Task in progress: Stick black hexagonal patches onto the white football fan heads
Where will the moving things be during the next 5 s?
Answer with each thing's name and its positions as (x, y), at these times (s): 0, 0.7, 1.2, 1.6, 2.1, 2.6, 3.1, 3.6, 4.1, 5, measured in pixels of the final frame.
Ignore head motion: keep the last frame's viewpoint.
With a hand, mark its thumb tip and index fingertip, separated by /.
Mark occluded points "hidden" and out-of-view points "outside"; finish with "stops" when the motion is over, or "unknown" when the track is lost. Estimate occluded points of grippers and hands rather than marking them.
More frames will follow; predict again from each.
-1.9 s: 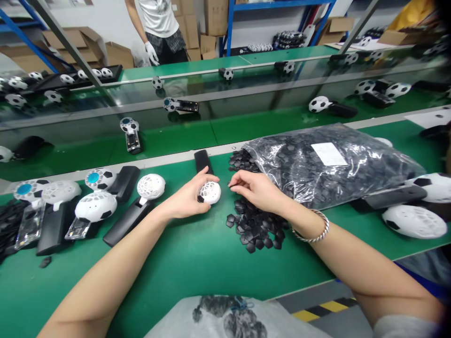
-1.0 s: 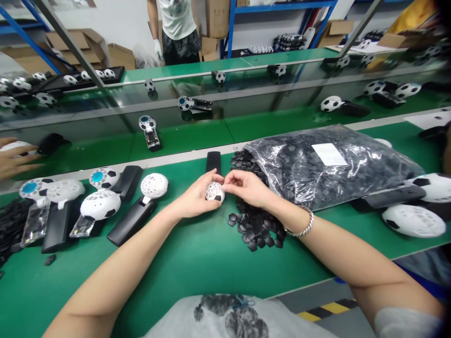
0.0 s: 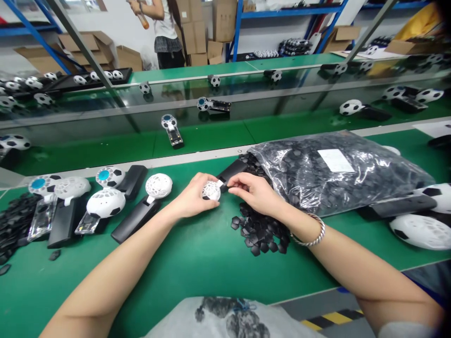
football fan with black handle: (218, 185) (221, 185) (222, 184) (194, 139) (156, 133) (209, 128) stops
football fan with black handle: (146, 203) (146, 203) (146, 203) (146, 203) (146, 203) (163, 196) (195, 188) (186, 180) (185, 179) (152, 167)
left hand: (218, 202)/(219, 182) (221, 201)/(220, 184) (219, 199)/(220, 185) (191, 160)/(193, 146) (163, 143)/(157, 132) (168, 200)/(173, 174) (196, 191)/(209, 169) (201, 178)/(202, 155) (214, 185)/(223, 165) (191, 167)/(192, 138)
right hand: (231, 190)/(229, 190) (221, 196)/(223, 196) (220, 195)/(223, 194) (244, 189)/(243, 180) (249, 182)/(247, 184) (241, 183)/(239, 185) (244, 188)/(238, 188) (234, 193)/(230, 188) (282, 84)/(287, 74) (272, 104)/(270, 102)

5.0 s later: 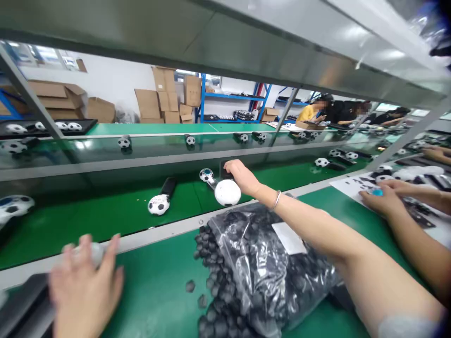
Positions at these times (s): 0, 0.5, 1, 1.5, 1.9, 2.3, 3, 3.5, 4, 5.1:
football fan with black handle: (67, 277) (60, 293) stops
football fan with black handle: (227, 186) outside (133, 329) (137, 318) (145, 314) (143, 317) (148, 309) stops
left hand: (133, 265)/(131, 237) outside/(129, 335) outside/(141, 302) (151, 335)/(149, 282) (159, 330)/(157, 272) (163, 336)/(164, 277) (143, 322)/(169, 275) (137, 324)/(174, 284) (141, 327)/(170, 278) outside/(174, 286)
right hand: (226, 177)/(224, 175) (169, 283)/(166, 268) (190, 292)/(189, 284) (191, 281)/(183, 278) (176, 317)/(169, 313) (163, 335)/(166, 334) (206, 298)/(204, 298) (188, 318)/(178, 316) (178, 330)/(172, 326) (188, 289)/(193, 275)

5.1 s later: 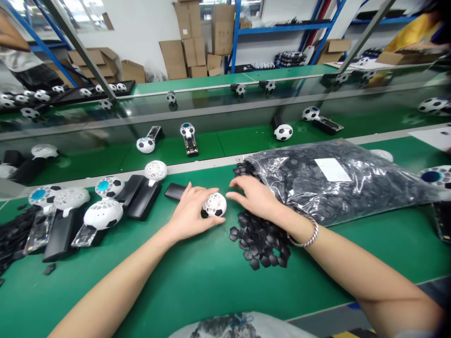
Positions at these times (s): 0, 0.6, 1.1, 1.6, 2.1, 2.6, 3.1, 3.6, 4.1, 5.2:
football fan with black handle: (204, 201) (204, 196) (205, 195) (205, 197) (210, 197) (212, 197) (211, 198) (212, 198) (215, 196) (178, 124)
football fan with black handle: (148, 141) (148, 141) (148, 141) (148, 141) (148, 141) (148, 141) (148, 141) (148, 141) (148, 141) (221, 121)
left hand: (224, 220)/(220, 191) (210, 218)/(218, 194) (211, 217)/(217, 195) (217, 216)/(220, 198) (219, 215)/(216, 195) (209, 215)/(214, 193) (214, 217)/(216, 196) (217, 215)/(216, 196) (214, 213)/(215, 199) (227, 120)/(213, 103)
right hand: (230, 195)/(233, 189) (237, 197)/(232, 195) (226, 206)/(218, 209) (218, 211)/(216, 205) (236, 188)/(236, 187) (238, 198)/(236, 199) (219, 210)/(216, 211) (218, 208)/(217, 210) (216, 208)/(220, 206) (237, 203)/(240, 204)

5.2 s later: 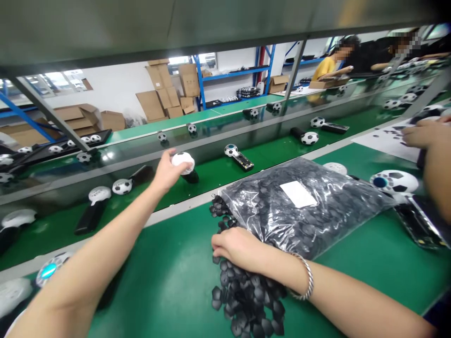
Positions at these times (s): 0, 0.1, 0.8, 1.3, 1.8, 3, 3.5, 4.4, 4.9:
football fan with black handle: (185, 166) (172, 175) (164, 256) (160, 281) (163, 280) (160, 276) (159, 278) (158, 283) (168, 280)
left hand: (190, 164)/(176, 149) (179, 168)/(168, 148) (194, 245)/(188, 209) (194, 275)/(192, 235) (196, 270)/(193, 236) (169, 262)/(195, 238) (170, 263)/(195, 239) (200, 273)/(195, 242) (197, 279)/(195, 242)
right hand: (216, 252)/(219, 253) (215, 256)/(218, 257) (214, 251)/(211, 254) (200, 267)/(201, 265) (199, 264)/(203, 251) (214, 259)/(213, 258) (211, 273)/(210, 276) (200, 267)/(193, 247) (217, 240)/(217, 240)

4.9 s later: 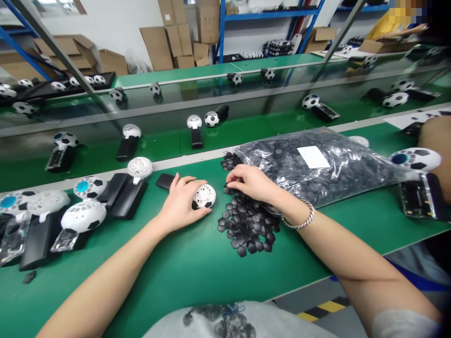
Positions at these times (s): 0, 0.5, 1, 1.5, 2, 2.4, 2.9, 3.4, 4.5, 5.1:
football fan with black handle: (133, 184) (133, 184) (133, 184) (133, 184) (133, 184) (133, 184) (133, 184) (133, 184) (131, 185) (182, 202)
football fan with black handle: (196, 192) (194, 189) (193, 191) (191, 190) (195, 188) (198, 189) (198, 191) (198, 190) (182, 135) (182, 135)
left hand: (208, 210)/(208, 184) (201, 211)/(210, 191) (199, 213)/(210, 192) (209, 210)/(211, 193) (209, 211)/(207, 190) (200, 213)/(206, 192) (200, 214)/(208, 194) (206, 207)/(208, 193) (160, 166)/(148, 145) (196, 207)/(195, 180)
right hand: (228, 186)/(227, 186) (223, 193)/(224, 193) (218, 195)/(212, 197) (209, 203)/(206, 204) (223, 192)/(222, 189) (230, 189)/(224, 189) (210, 203)/(208, 205) (206, 202)/(208, 202) (227, 185)/(229, 186) (227, 179)/(222, 179)

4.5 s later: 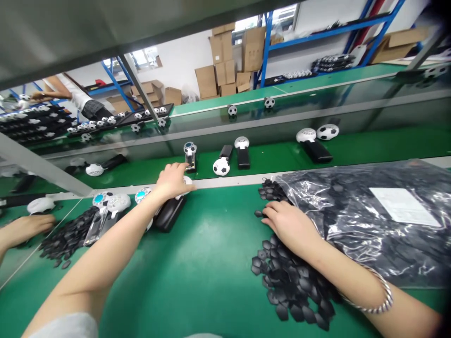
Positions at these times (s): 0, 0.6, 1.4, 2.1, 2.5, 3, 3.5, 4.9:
football fan with black handle: (175, 201) (218, 229) (210, 221) (223, 227) (224, 228) (228, 227) (224, 222) (224, 221)
left hand: (200, 186)/(192, 166) (230, 236)/(231, 205) (220, 223)/(220, 199) (227, 234)/(232, 200) (242, 238)/(236, 204) (243, 238)/(239, 209) (217, 226)/(238, 208) (242, 240)/(240, 211)
right hand: (265, 217)/(267, 218) (266, 211)/(260, 209) (258, 216)/(255, 214) (245, 235)/(240, 235) (242, 236)/(236, 227) (239, 236)/(238, 213) (257, 217)/(253, 218) (243, 229)/(246, 217)

